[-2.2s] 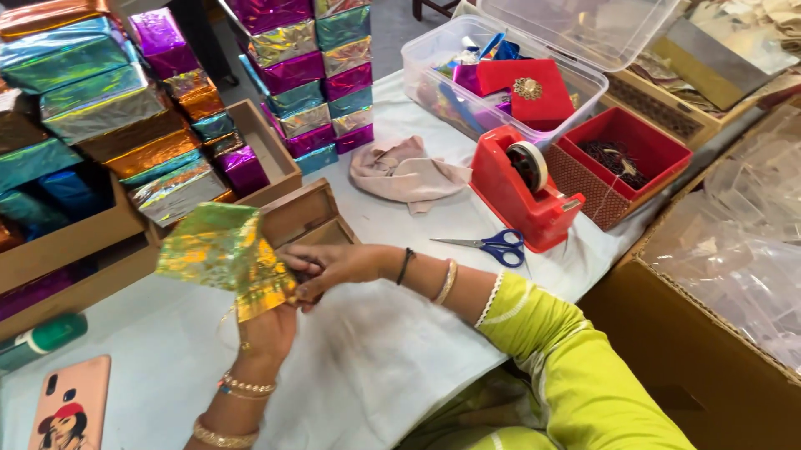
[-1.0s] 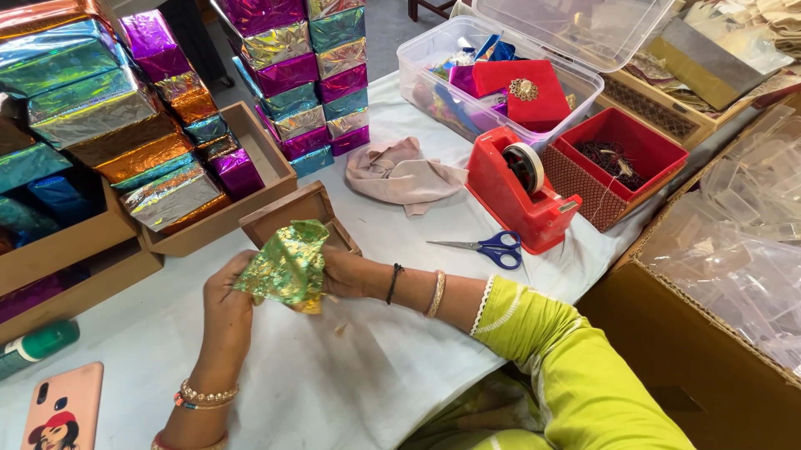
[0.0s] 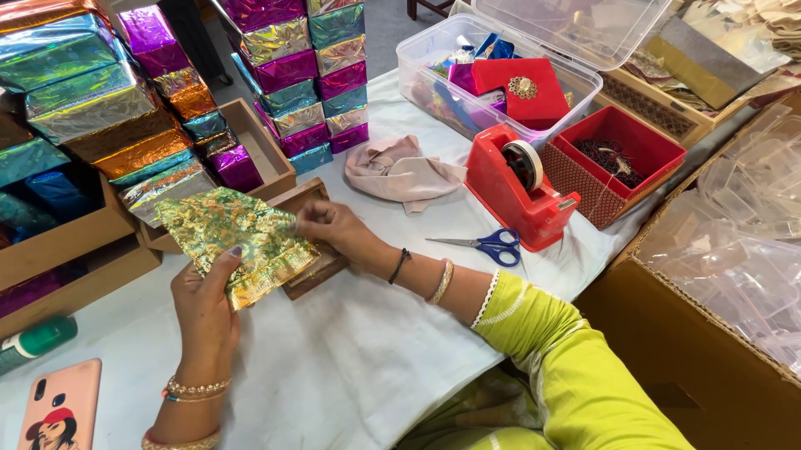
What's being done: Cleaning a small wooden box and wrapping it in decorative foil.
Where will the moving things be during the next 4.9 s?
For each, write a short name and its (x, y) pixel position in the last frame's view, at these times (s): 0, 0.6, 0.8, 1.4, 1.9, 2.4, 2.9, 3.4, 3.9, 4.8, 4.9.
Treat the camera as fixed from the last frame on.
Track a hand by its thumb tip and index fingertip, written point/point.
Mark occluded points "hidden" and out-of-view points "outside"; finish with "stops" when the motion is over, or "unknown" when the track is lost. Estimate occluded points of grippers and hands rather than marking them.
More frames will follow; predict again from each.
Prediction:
green and gold drawstring pouch: (238, 241) (262, 235) (284, 252) (290, 250) (290, 251) (301, 243) (299, 262) (315, 292) (299, 279) (290, 240) (293, 240)
dark bead string: hidden hidden hidden hidden (323, 262) (331, 258) (339, 218) (293, 275) hidden hidden hidden
left hand: (232, 253)/(236, 245) (257, 259)/(240, 250) (280, 265)/(242, 243) (261, 252)/(243, 255) (274, 255)/(254, 250) (300, 269)/(280, 249) (290, 280)/(285, 248) (311, 292)/(290, 255) (295, 277)/(282, 242) (245, 245)/(242, 235) (246, 243)/(236, 239)
right hand: (295, 227)/(297, 229) (282, 275)/(282, 268) (281, 270)/(277, 274) (295, 241)/(297, 244) (299, 243)/(294, 245) (304, 234)/(313, 244) (328, 186)/(329, 207) (298, 232)/(283, 258) (279, 260)/(289, 255) (311, 199)/(302, 188) (313, 197)/(303, 189)

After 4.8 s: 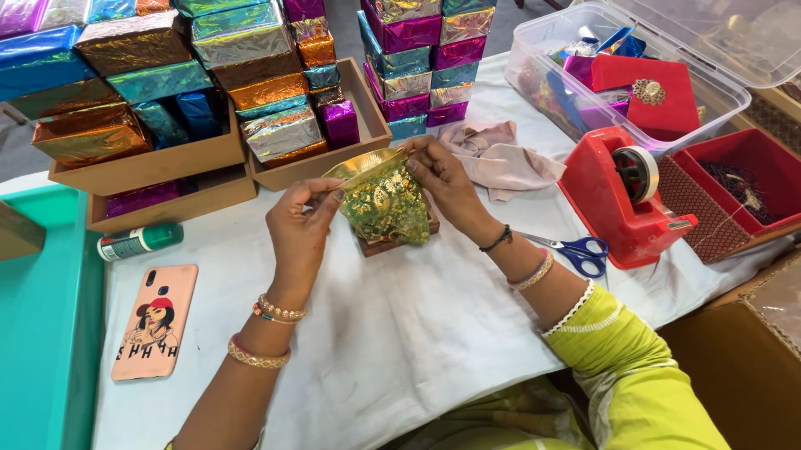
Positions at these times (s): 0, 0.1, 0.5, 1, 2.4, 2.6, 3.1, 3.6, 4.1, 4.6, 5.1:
green and gold drawstring pouch: (382, 200) (385, 200) (378, 206) (373, 214) (381, 202) (387, 209) (407, 223) (400, 218) (404, 214) (410, 213) (401, 218)
left hand: (341, 195)/(340, 185) (345, 194)/(337, 187) (353, 204)/(334, 209) (353, 204)/(344, 187) (361, 189)/(360, 183) (371, 190)/(367, 184) (386, 227)/(393, 228) (379, 219)/(384, 211) (399, 238)/(386, 233) (401, 242)/(395, 232) (387, 225)/(384, 216)
right hand: (409, 164)/(402, 152) (412, 163)/(403, 153) (434, 143)/(421, 137) (496, 101)/(485, 102) (389, 183)/(378, 182) (391, 203)/(382, 198) (403, 209)/(390, 198) (407, 211)/(393, 204) (428, 212)/(427, 198) (401, 188)/(407, 184) (409, 219)/(402, 212)

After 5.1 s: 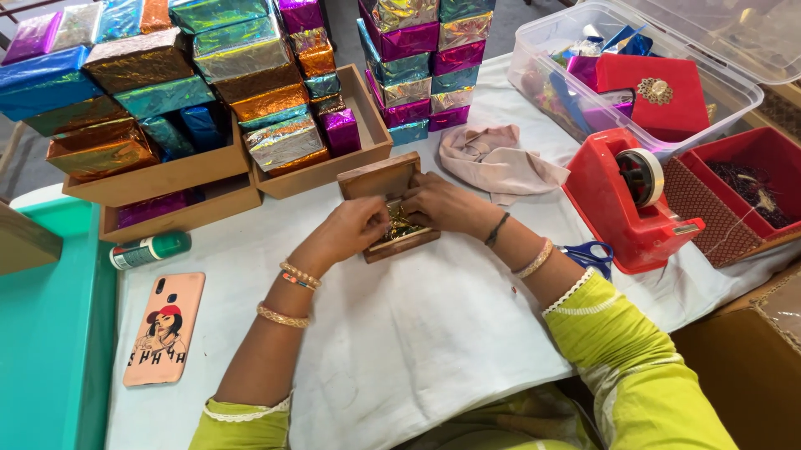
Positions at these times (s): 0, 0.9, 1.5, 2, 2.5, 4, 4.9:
left hand: (387, 231)/(384, 222) (393, 234)/(391, 232) (396, 247)/(390, 232) (398, 276)/(391, 228) (398, 281)/(377, 260) (393, 246)/(392, 191) (388, 251)/(369, 181)
right hand: (409, 225)/(402, 217) (415, 231)/(412, 229) (409, 171)/(428, 151) (415, 213)/(418, 190) (410, 223)/(417, 196) (417, 238)/(418, 208) (425, 232)/(432, 212)

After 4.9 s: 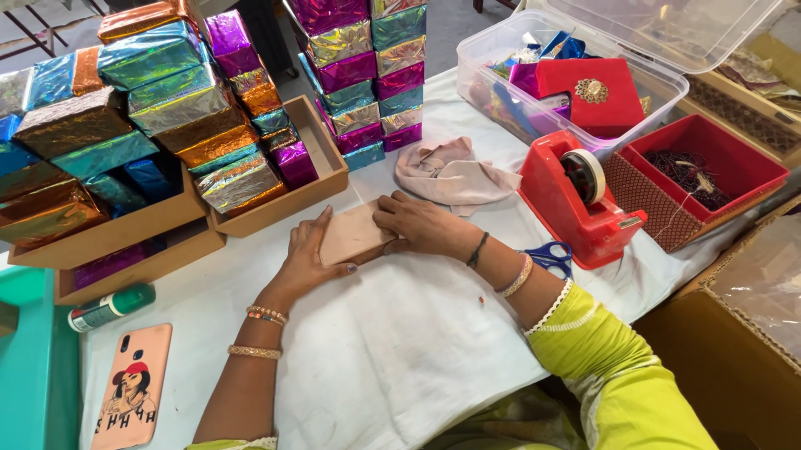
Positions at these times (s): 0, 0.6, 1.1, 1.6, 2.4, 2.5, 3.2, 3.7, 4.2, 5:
small hinged wooden box: (357, 235) (361, 233) (400, 200) stops
crumpled blue foil scrap: (561, 48) (561, 48) (561, 48) (561, 48) (561, 48) (561, 48) (561, 48) (561, 48) (543, 34) (534, 38)
red velvet lid with gold ornament: (591, 93) (591, 93) (584, 96) (600, 87) (601, 85) (600, 87) (605, 82) (613, 78) (610, 78) (605, 81)
left hand: (356, 275)/(330, 208) (351, 276)/(327, 209) (407, 198)/(404, 181) (516, 63)/(503, 57) (507, 73)/(491, 66) (503, 75)/(494, 69) (505, 65)/(495, 53) (508, 65)/(498, 60) (493, 70)/(493, 55) (488, 61)/(487, 45)
right hand: (388, 252)/(391, 231) (543, 37)/(558, 30) (552, 75)/(551, 63) (546, 100)/(529, 92) (530, 97)/(529, 89) (528, 102)/(530, 90) (524, 83)/(512, 68) (532, 70)/(535, 63) (519, 81)/(513, 77) (525, 95)/(518, 82)

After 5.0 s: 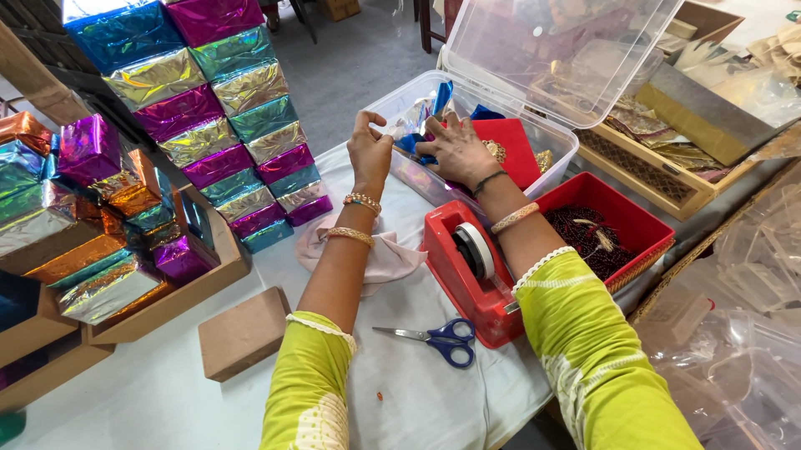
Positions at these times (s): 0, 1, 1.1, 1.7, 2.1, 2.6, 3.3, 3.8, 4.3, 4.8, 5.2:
blue and silver foil sheet: (411, 129) (405, 125) (402, 119) (391, 112) (386, 112) (381, 116) (352, 114) (373, 152) (341, 185) (333, 286) (331, 327)
crumpled blue foil scrap: (441, 104) (430, 103) (431, 103) (436, 105) (438, 102) (444, 96) (444, 111) (446, 112) (442, 121) (436, 102) (404, 142)
red velvet lid with gold ornament: (503, 150) (505, 151) (506, 152) (507, 154) (510, 153) (511, 156) (517, 159) (520, 173) (527, 174) (522, 157) (494, 156)
left hand: (385, 137)/(381, 123) (371, 119)/(360, 106) (366, 117)/(355, 105) (333, 118)/(315, 101) (330, 117)/(316, 102) (298, 111)/(278, 96) (398, 169)/(415, 148) (378, 162)/(375, 165) (319, 204)/(316, 206) (323, 313)/(327, 314) (303, 353)/(311, 355)
right hand: (427, 167)/(419, 154) (430, 167)/(428, 152) (432, 167)/(430, 149) (435, 164)/(435, 148) (441, 173)/(435, 148) (450, 166)/(440, 141) (442, 161)/(442, 140) (461, 165)/(451, 134) (471, 143)/(454, 123) (465, 115)/(447, 93) (434, 166)/(404, 147)

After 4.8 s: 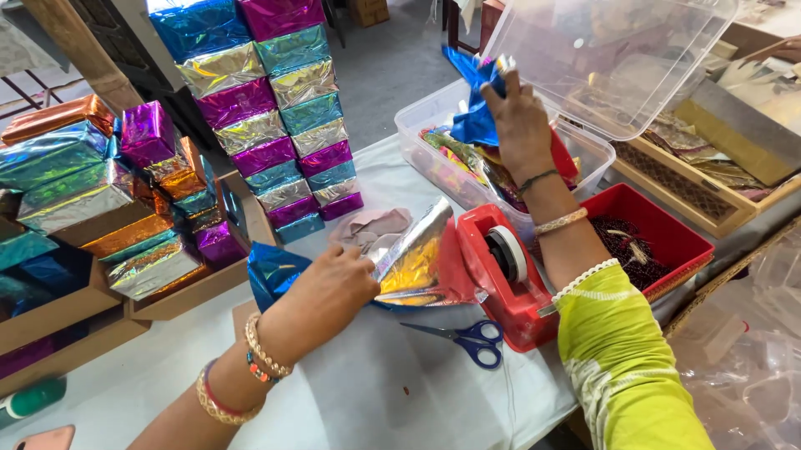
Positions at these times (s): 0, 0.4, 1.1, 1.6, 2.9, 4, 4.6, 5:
small hinged wooden box: (244, 319) (244, 319) (244, 319) (244, 319) (264, 297) hidden outside outside
blue and silver foil sheet: (369, 269) (365, 308) (293, 384) outside (289, 389) (237, 352) (318, 414) (300, 395)
crumpled blue foil scrap: (477, 98) (441, 136) (407, 140) stops
red velvet lid with gold ornament: (557, 156) (528, 154) (508, 148) (419, 187) stops
left hand: (359, 294)/(362, 295) (338, 330)/(345, 333) (248, 414)/(267, 408) (205, 441)/(227, 432) (257, 414)/(263, 404) (168, 361)/(164, 368) outside outside
right hand: (502, 113)/(486, 90) (467, 162)/(438, 142) (488, 185)/(456, 142) (337, 258)/(307, 239) (316, 304)/(293, 247) (272, 269)/(263, 292) (271, 382)/(229, 361) (248, 338)/(228, 329)

